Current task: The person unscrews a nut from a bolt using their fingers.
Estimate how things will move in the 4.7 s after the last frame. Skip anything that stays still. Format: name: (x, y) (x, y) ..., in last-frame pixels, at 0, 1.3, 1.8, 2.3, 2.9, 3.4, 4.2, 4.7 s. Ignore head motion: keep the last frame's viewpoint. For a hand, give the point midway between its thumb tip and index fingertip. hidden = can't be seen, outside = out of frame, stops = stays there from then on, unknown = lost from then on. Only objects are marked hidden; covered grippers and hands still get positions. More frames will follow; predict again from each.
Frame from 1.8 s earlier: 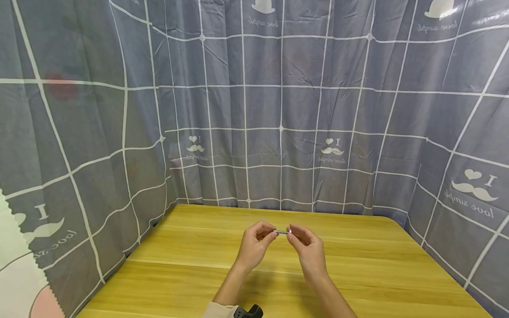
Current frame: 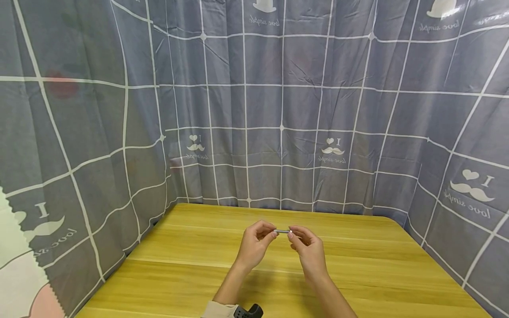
silver metal bolt: (282, 231) (281, 231) (281, 232) (281, 232) (283, 231) (283, 231) (268, 231) (259, 238)
small silver nut: (290, 232) (288, 232) (288, 233) (289, 233) (290, 231) (290, 231) (302, 232) (319, 245)
left hand: (275, 232) (275, 232) (274, 232) (274, 233) (275, 233) (275, 232) (262, 231) (253, 238)
right hand: (287, 230) (286, 232) (286, 232) (286, 231) (287, 230) (287, 229) (298, 232) (316, 245)

